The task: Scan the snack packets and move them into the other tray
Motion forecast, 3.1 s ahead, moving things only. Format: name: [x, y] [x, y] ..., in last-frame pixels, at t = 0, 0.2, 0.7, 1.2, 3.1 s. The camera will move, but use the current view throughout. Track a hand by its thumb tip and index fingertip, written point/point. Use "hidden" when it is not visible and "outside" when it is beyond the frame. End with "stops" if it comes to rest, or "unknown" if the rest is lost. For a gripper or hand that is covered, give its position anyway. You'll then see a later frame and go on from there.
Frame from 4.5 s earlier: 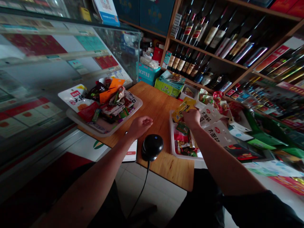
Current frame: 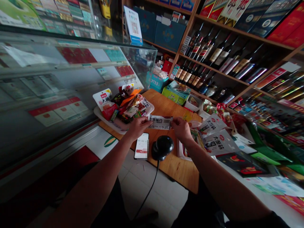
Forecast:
long silver snack packet: [160, 122] [161, 123] [163, 128] [164, 130] [204, 135]
right hand: [171, 122]/[170, 123] [172, 124]/[171, 126] [172, 130]/[171, 131] [171, 132]/[171, 133] [201, 140]/[201, 141]

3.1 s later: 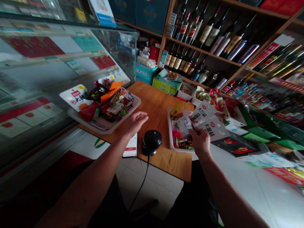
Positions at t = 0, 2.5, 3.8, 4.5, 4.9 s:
green snack packet with white top: hidden [118, 99] [152, 118] [150, 123] [161, 117]
left hand: [148, 118]/[148, 116] [103, 106]/[107, 108] [150, 118]/[150, 118] [147, 121]/[148, 122] [161, 117]/[161, 116]
right hand: [190, 130]/[191, 131] [114, 101]/[113, 101] [162, 118]/[160, 120] [161, 123]/[159, 125] [177, 117]/[173, 118]

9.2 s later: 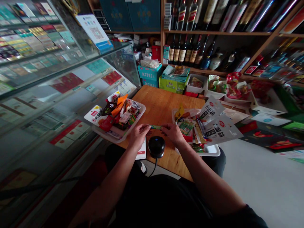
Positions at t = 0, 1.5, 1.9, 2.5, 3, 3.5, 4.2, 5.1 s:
thin green candy stick: [156, 127] [158, 126] [170, 137] [168, 130] [166, 127] [187, 136] [190, 145] [190, 145]
left hand: [151, 126]/[150, 126] [154, 125]/[153, 123] [172, 126]/[173, 123] unknown
right hand: [161, 128]/[160, 127] [165, 128]/[162, 126] [180, 128]/[178, 125] [185, 132]/[182, 131] [189, 131]/[186, 130] [194, 137]/[192, 133] [191, 136]/[190, 133] [134, 137]/[131, 136]

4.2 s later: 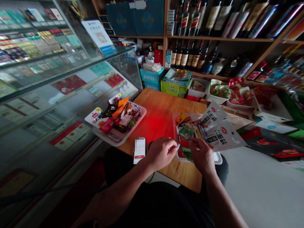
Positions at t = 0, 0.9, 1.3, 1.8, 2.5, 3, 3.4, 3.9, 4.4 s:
thin green candy stick: hidden hidden hidden [129, 133] [152, 132] [159, 134] [160, 136] [159, 136] [167, 132]
left hand: [176, 148]/[176, 150] [117, 138]/[121, 138] [120, 138]/[125, 135] [121, 133]/[121, 130] [145, 133]/[144, 130] [153, 135]/[153, 133] [154, 136]/[154, 134] [154, 136]/[154, 135] [161, 132]/[161, 130]
right hand: [191, 143]/[190, 140] [133, 142]/[130, 141] [137, 144]/[134, 143] [140, 140]/[139, 136] [159, 133]/[158, 132] [166, 135]/[166, 132] [168, 137]/[167, 135] [168, 137]/[167, 135] [174, 137]/[173, 133]

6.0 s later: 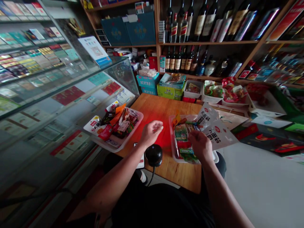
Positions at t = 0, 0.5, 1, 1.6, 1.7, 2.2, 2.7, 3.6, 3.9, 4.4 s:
small white snack packet: [124, 126] [123, 124] [123, 126] [136, 130] [142, 134] [153, 134] [153, 134] [151, 135] [153, 132] [153, 132]
left hand: [163, 127]/[163, 125] [128, 129]/[126, 128] [126, 132]/[124, 131] [131, 134]/[130, 132] [136, 139]/[135, 134] [145, 143]/[141, 128] [146, 140]/[144, 135] [147, 134]/[147, 132] [148, 134]/[146, 130] [150, 137]/[148, 135]
right hand: [191, 136]/[191, 133] [174, 136]/[173, 134] [157, 139]/[155, 137] [153, 138]/[152, 136] [153, 135]/[153, 134] [160, 134]/[160, 133] [160, 137]/[160, 133] [157, 142]/[157, 136] [160, 140]/[158, 136] [160, 141]/[158, 137]

